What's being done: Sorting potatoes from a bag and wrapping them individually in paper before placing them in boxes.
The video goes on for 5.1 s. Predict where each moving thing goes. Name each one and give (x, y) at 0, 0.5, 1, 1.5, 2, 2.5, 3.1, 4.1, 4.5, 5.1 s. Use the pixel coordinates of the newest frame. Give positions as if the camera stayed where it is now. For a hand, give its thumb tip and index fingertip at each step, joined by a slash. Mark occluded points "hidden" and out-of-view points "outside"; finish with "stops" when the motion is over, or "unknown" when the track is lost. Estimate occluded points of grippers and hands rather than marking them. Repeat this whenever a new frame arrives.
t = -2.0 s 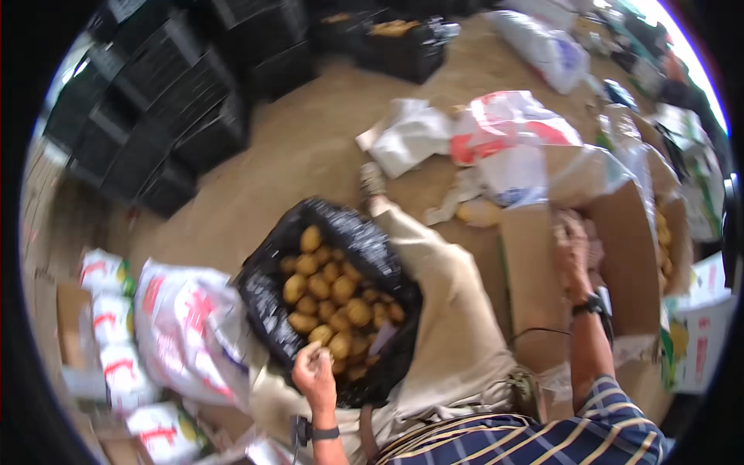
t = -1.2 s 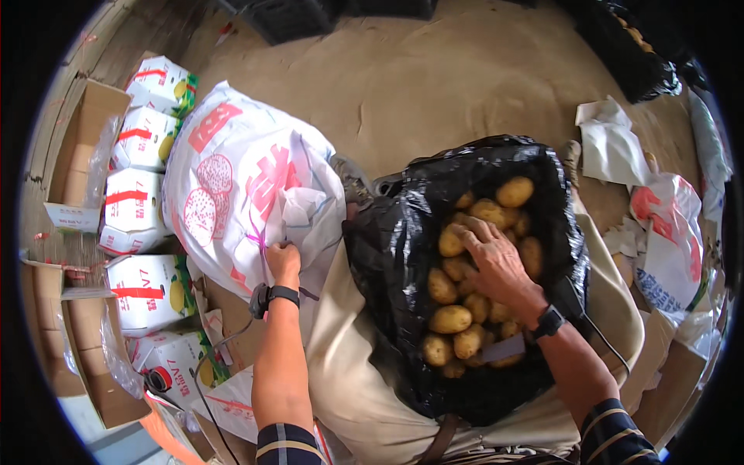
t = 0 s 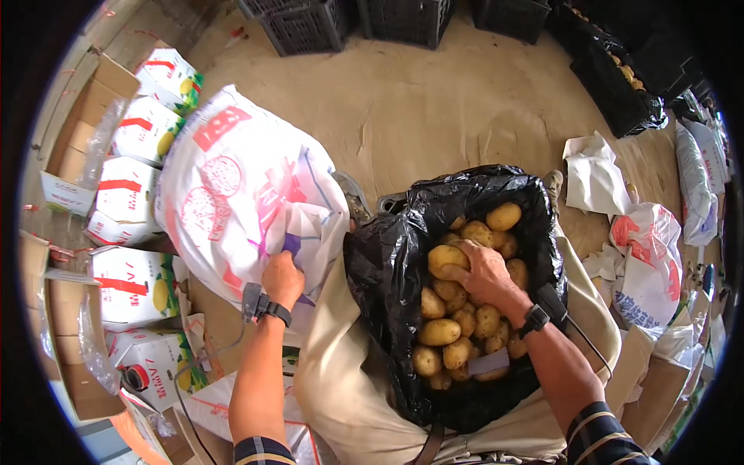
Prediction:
large yellow potato: (448, 262) (504, 361) (505, 386) (518, 432) (556, 401) (634, 378) hidden hidden hidden hidden
pale purple foam net sleeve: hidden (411, 284) (495, 363) (518, 402) (552, 387) (635, 376) hidden hidden hidden hidden
oblong yellow potato: (439, 331) (439, 331) (439, 331) (439, 331) (439, 331) (439, 331) (439, 331) (424, 329) (478, 363) (522, 400)
pale purple foam net sleeve: (488, 362) (488, 362) (488, 362) (488, 362) (488, 362) (488, 362) (488, 362) (515, 355) (529, 357) (530, 366)
left hand: (295, 267)/(289, 263) (401, 294)/(394, 276) (480, 370)/(488, 355) (510, 401)/(520, 384) (555, 384)/(547, 380) (595, 422)/(613, 405) (432, 354)/(426, 340) (428, 343)/(431, 320) (473, 372)/(479, 341) (511, 404)/(526, 369)
right hand: (449, 272)/(461, 245) (507, 383)/(508, 324) (504, 403)/(513, 359) (544, 417)/(513, 422) (566, 408)/(550, 387) (641, 387)/(643, 363) (633, 352)/(641, 342) (516, 372)/(521, 359) (529, 366)/(533, 351) (527, 373)/(531, 356)

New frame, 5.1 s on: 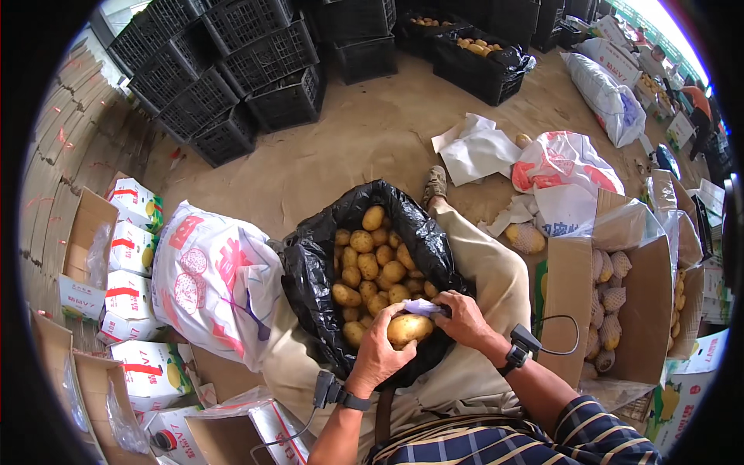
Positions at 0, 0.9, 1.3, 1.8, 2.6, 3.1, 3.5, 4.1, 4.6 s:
oblong yellow potato: (409, 329) (425, 350) (404, 336) (414, 322) (618, 278) (608, 289) stops
pale purple foam net sleeve: (423, 308) (422, 332) (421, 316) (421, 303) (619, 276) (608, 289) stops
left hand: (414, 340)/(405, 305) (409, 355)/(408, 326) (381, 341)/(395, 323) (405, 318)/(400, 307) (423, 322)/(414, 305) (321, 312)/(314, 304) (321, 320)/(315, 315) (368, 331)/(368, 330) (369, 338)/(365, 331)
right hand: (436, 319)/(433, 304) (418, 328)/(402, 317) (435, 300)/(421, 306) (423, 318)/(431, 312) (611, 299)/(622, 282) (416, 307)/(415, 289) (350, 310)/(344, 284) (396, 326)/(395, 301) (378, 356)/(372, 327)

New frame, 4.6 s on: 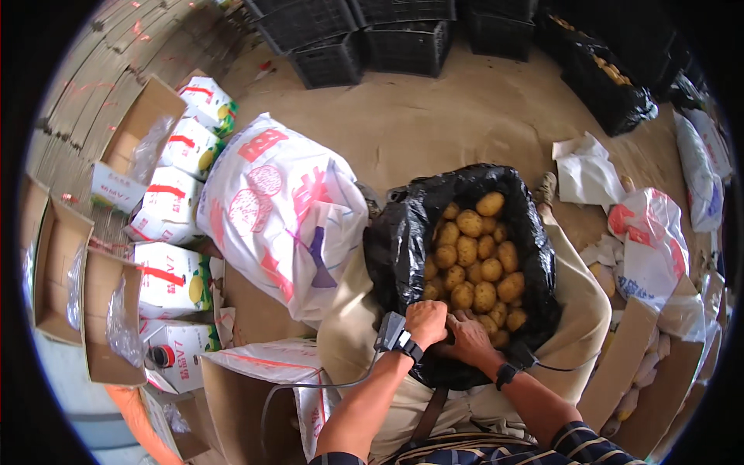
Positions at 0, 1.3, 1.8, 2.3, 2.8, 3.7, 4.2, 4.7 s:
large round yellow potato: hidden (426, 332) (459, 309) (507, 339) (495, 361) (496, 358) (499, 355) (536, 329)
pale purple foam net sleeve: hidden hidden (313, 234) (461, 288) (492, 319) (499, 337) (504, 323) (536, 320)
left hand: (439, 326)/(436, 318) (314, 249)/(312, 244) (305, 247)/(295, 235) (444, 293)/(442, 280) (474, 326)/(482, 307) (518, 384)/(518, 351) (509, 348)/(496, 310) (530, 340)/(531, 333)
right hand: (439, 348)/(445, 316) (419, 345)/(425, 320) (451, 304)/(470, 294) (507, 348)/(509, 299) (510, 353)/(486, 335) (516, 349)/(486, 352) (522, 350)/(496, 345) (531, 329)/(530, 311)

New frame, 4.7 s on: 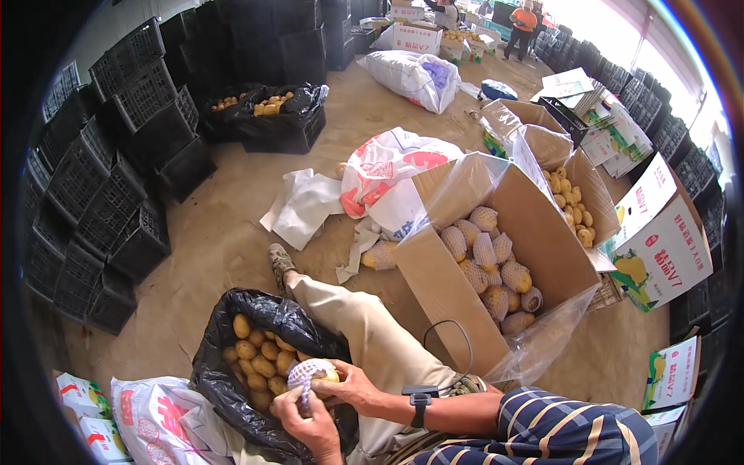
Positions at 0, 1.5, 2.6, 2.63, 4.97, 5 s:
left hand: (310, 394)/(302, 391) (310, 394)/(294, 399) (328, 410)/(300, 381) (329, 411)/(301, 382) (323, 388)/(288, 385) (328, 386)/(291, 382)

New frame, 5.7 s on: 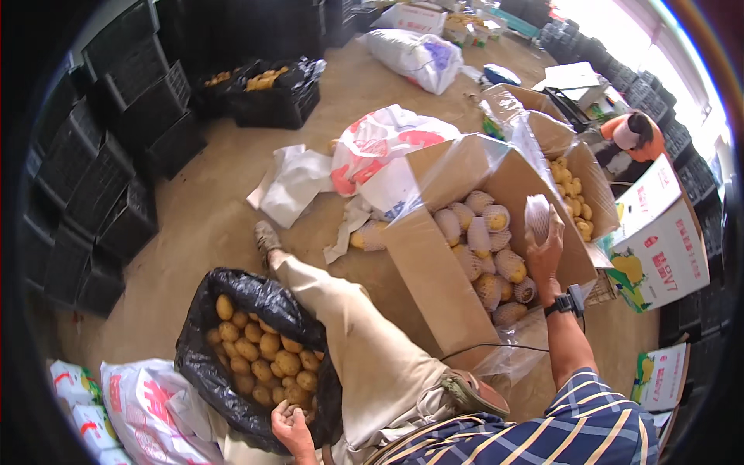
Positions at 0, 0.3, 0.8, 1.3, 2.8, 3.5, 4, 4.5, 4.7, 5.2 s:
pale purple foam net sleeve: (537, 219) (496, 218) (516, 239) stops
yellow potato: (537, 222) (497, 220) (516, 239) stops
oval yellow potato: hidden hidden hidden hidden (321, 380) (316, 375) (315, 388) (302, 394) (309, 393) (279, 376)
left hand: (297, 408)/(286, 400) (292, 406)/(284, 401) (298, 369)/(286, 367) (303, 359)/(288, 361) (299, 404)/(306, 405) (196, 427)/(196, 427) (218, 420)/(202, 415) (217, 428)/(213, 424) (205, 429)/(206, 430) (195, 390)/(196, 377)
right hand: (535, 230)/(551, 209) (496, 241)/(497, 225) (291, 373)/(286, 368) (309, 355)/(304, 347) (309, 377)/(320, 374) (314, 379)/(318, 360) (313, 395)/(314, 377) (300, 403)/(296, 383) (304, 403)/(308, 381) (274, 372)/(276, 363)

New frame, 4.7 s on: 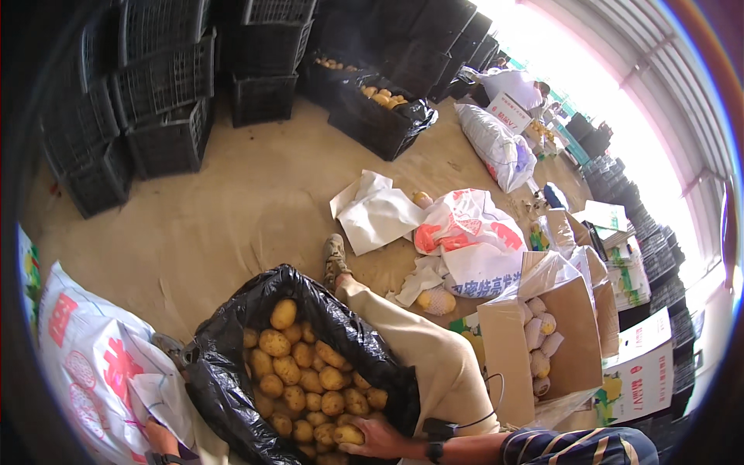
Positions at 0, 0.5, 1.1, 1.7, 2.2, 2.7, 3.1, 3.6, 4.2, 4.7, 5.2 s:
oval yellow potato: (349, 436) (374, 422) (414, 436) (427, 439) (411, 453) (418, 449) (410, 447) (414, 432) (469, 410) (549, 352) hidden
pale purple foam net sleeve: hidden (253, 382) (372, 415) (384, 421) (398, 424) (396, 433) (371, 440) (407, 423) (471, 406) (549, 351) hidden
pale purple foam net sleeve: hidden (233, 408) (346, 437) (348, 439) (364, 442) (367, 436) (338, 428) (397, 442) (490, 435) (517, 421) (424, 435)
left hand: (160, 419)/(158, 418) (227, 412)/(228, 392) (343, 440)/(353, 420) (338, 438)/(353, 425) (361, 443)/(365, 425) (384, 447)/(385, 437) (347, 439)/(352, 423) (407, 442)/(391, 444) (481, 444)/(486, 435) (516, 428)/(514, 420) (433, 437)/(418, 436)
right hand: (343, 446)/(347, 422) (384, 420)/(362, 406) (425, 444)/(392, 407) (439, 446)/(402, 409) (415, 456)/(389, 442) (430, 433)/(403, 447) (427, 445)/(394, 452) (412, 442)/(393, 430) (481, 396)/(450, 403) (561, 352)/(553, 341) (535, 347)/(540, 329)

